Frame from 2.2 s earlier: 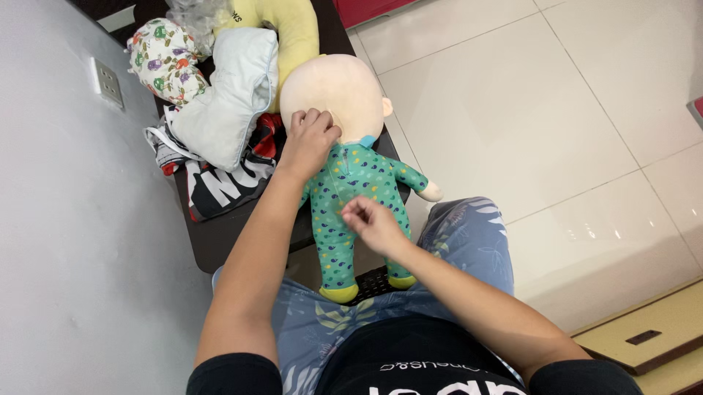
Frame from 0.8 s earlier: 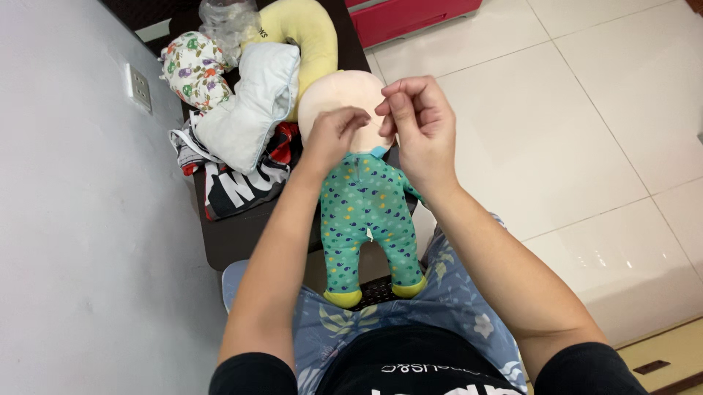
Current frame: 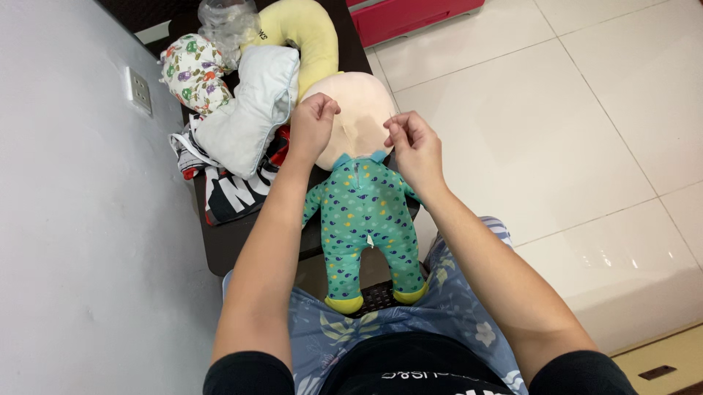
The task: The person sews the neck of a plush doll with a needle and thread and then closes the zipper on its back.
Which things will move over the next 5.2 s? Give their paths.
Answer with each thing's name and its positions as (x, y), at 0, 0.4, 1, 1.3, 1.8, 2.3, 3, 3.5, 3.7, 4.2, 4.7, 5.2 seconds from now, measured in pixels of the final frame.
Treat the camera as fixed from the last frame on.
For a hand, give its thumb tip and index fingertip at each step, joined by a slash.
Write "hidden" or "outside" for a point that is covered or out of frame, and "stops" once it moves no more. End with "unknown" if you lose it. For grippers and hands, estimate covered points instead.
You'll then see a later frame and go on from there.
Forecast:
sewing needle with thread: (384, 125) (362, 129) (351, 117) (351, 118) (350, 118) (350, 118) (349, 121) stops
left hand: (332, 104)/(336, 113) (346, 145)/(346, 148) (342, 147)/(349, 146) (343, 147)/(349, 147) (346, 148)/(351, 148) (346, 149)/(351, 148) (346, 149)/(353, 152) (350, 141)/(344, 126) (352, 142)/(347, 126) (352, 143)/(350, 128) stops
right hand: (392, 124)/(387, 127) (368, 130)/(370, 127) (364, 120)/(359, 115) (363, 121)/(359, 117) (361, 117)/(356, 115) (360, 118)/(357, 116) (359, 119)/(356, 117) (364, 121)/(360, 120) (364, 122)/(360, 119) (362, 121)/(359, 118) (360, 122)/(357, 119) (357, 123)/(356, 119)

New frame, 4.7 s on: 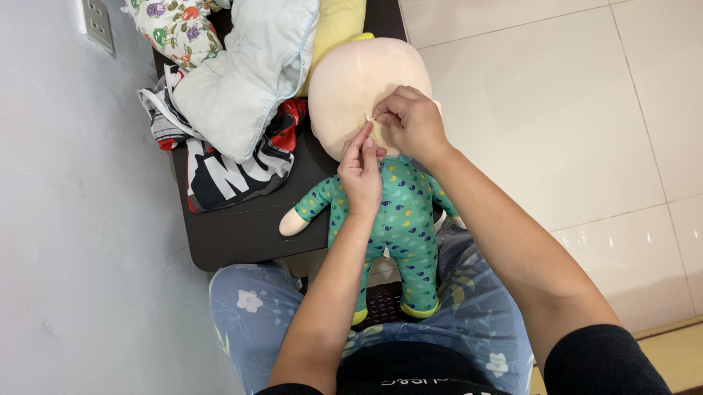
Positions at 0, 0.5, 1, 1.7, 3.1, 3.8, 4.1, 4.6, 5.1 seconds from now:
left hand: (371, 141)/(371, 123) (373, 139)/(372, 121) (373, 141)/(372, 122) (376, 166)/(377, 161) (357, 133)/(356, 133) (358, 117)/(359, 113) (371, 106)/(359, 113) (367, 105)/(362, 112) (365, 118)/(359, 111)
right hand: (383, 116)/(380, 113) (379, 118)/(379, 114) (387, 119)/(387, 115) (391, 113)/(390, 109) (414, 93)/(408, 103) (408, 131)/(408, 137) (415, 160)/(412, 165) (423, 180)/(430, 193) (433, 136)/(432, 141)

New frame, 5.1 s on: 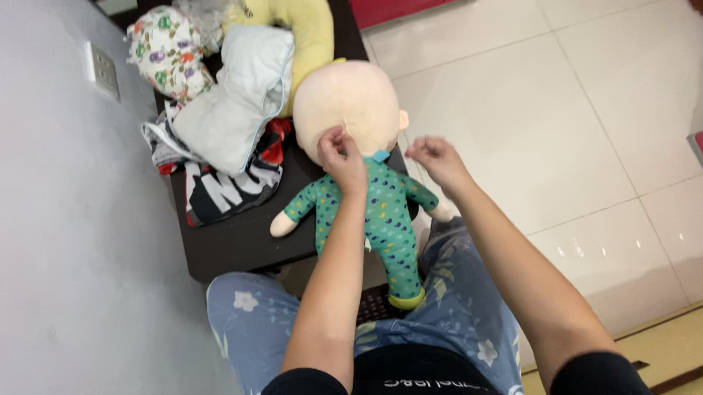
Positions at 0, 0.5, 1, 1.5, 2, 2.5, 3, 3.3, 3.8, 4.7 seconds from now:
plush doll in green pajamas: (370, 176) (375, 186) (337, 205) (318, 202) (318, 202) (318, 202) (329, 206) (331, 205) (332, 202) (335, 199)
sewing needle with thread: (344, 124) (344, 124) (344, 124) (344, 124) (344, 124) hidden hidden hidden (380, 146) (380, 146)
left hand: (347, 136)/(341, 130) (383, 169)/(334, 155) (356, 189)/(318, 136) (358, 170)/(365, 169) (374, 183)/(378, 187) (368, 184)/(365, 177) (391, 165)/(381, 166) (387, 163)/(381, 164) stops
right hand: (409, 147)/(408, 152) (417, 98)/(419, 106) (423, 128)/(430, 138) (409, 194)/(407, 196) (408, 175)/(409, 174) (391, 148)/(392, 147) (380, 158)/(379, 154) (378, 152)/(376, 149) (386, 141)/(386, 142) (382, 141)/(383, 140)

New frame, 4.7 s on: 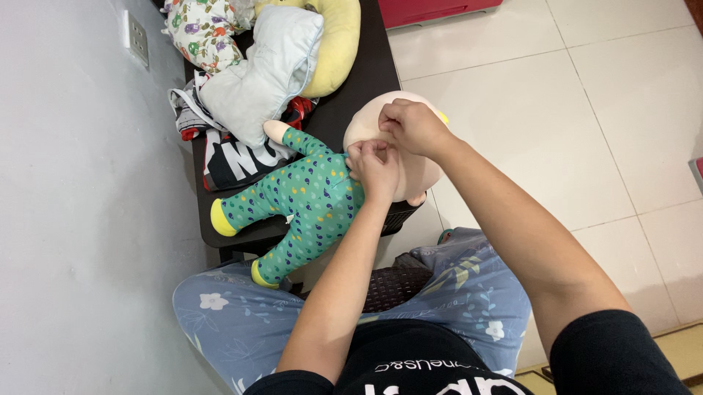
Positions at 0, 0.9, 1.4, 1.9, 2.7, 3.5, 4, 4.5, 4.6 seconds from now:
plush doll in green pajamas: (336, 180) (332, 181) (335, 181) (338, 181) (326, 177) stops
sewing needle with thread: (386, 132) hidden hidden hidden (387, 145) (385, 147) stops
left hand: (392, 150)/(386, 149) (389, 151)/(383, 150) (393, 152)/(387, 152) (397, 156)/(388, 154) (383, 144)/(381, 143) stops
right hand: (388, 127)/(389, 126) (408, 138)/(410, 137) (400, 127)/(403, 127) (385, 139)/(386, 133) (394, 161)/(397, 157) (391, 157)/(394, 153) (393, 157)/(389, 149) (386, 144)/(392, 139) (385, 142)/(394, 137)

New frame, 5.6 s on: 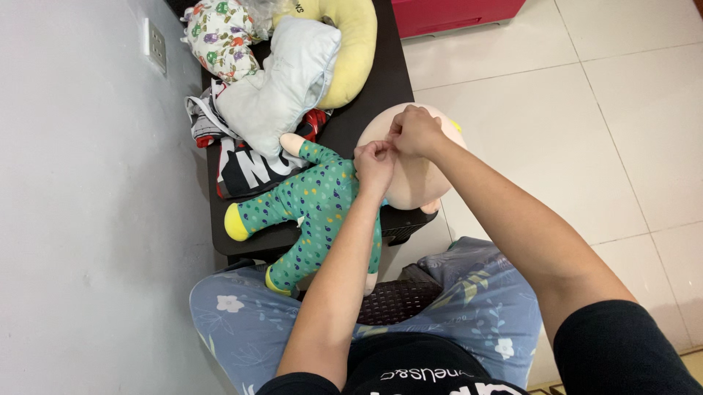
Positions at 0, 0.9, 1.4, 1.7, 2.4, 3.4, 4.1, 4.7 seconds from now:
sewing needle with thread: (391, 142) (391, 143) (394, 142) (398, 131) (396, 80) (427, 130) (412, 137) (408, 147)
left hand: (394, 150)/(389, 149) (398, 151)/(393, 153) (399, 152)/(394, 153) (399, 157)/(394, 156) (398, 130)/(405, 127) (399, 111)/(395, 122) (397, 147)/(395, 144) (400, 148)/(396, 145)
right hand: (396, 140)/(396, 137) (394, 144)/(397, 141) (400, 138)/(397, 138) (397, 124)/(398, 125) (397, 66)/(402, 71) (431, 127)/(435, 128) (417, 126)/(413, 133) (418, 123)/(412, 137)

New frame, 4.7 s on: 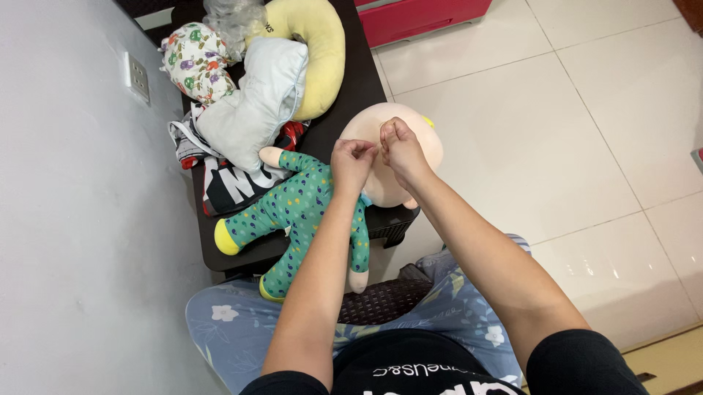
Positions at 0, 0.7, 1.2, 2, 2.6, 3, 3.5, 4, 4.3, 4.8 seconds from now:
plush doll in green pajamas: (322, 184) (322, 184) (322, 184) (322, 184) (321, 167) stops
sewing needle with thread: (381, 147) (392, 149) (429, 166) (401, 159) (379, 146) stops
left hand: (375, 149)/(370, 147) (368, 163)/(366, 159) (365, 214)/(365, 211) (358, 195)/(358, 185) (368, 143)/(364, 136) stops
right hand: (388, 123)/(384, 137) (405, 149)/(395, 153) (435, 161)/(432, 167) (404, 154)/(403, 154) (384, 146)/(388, 145) stops

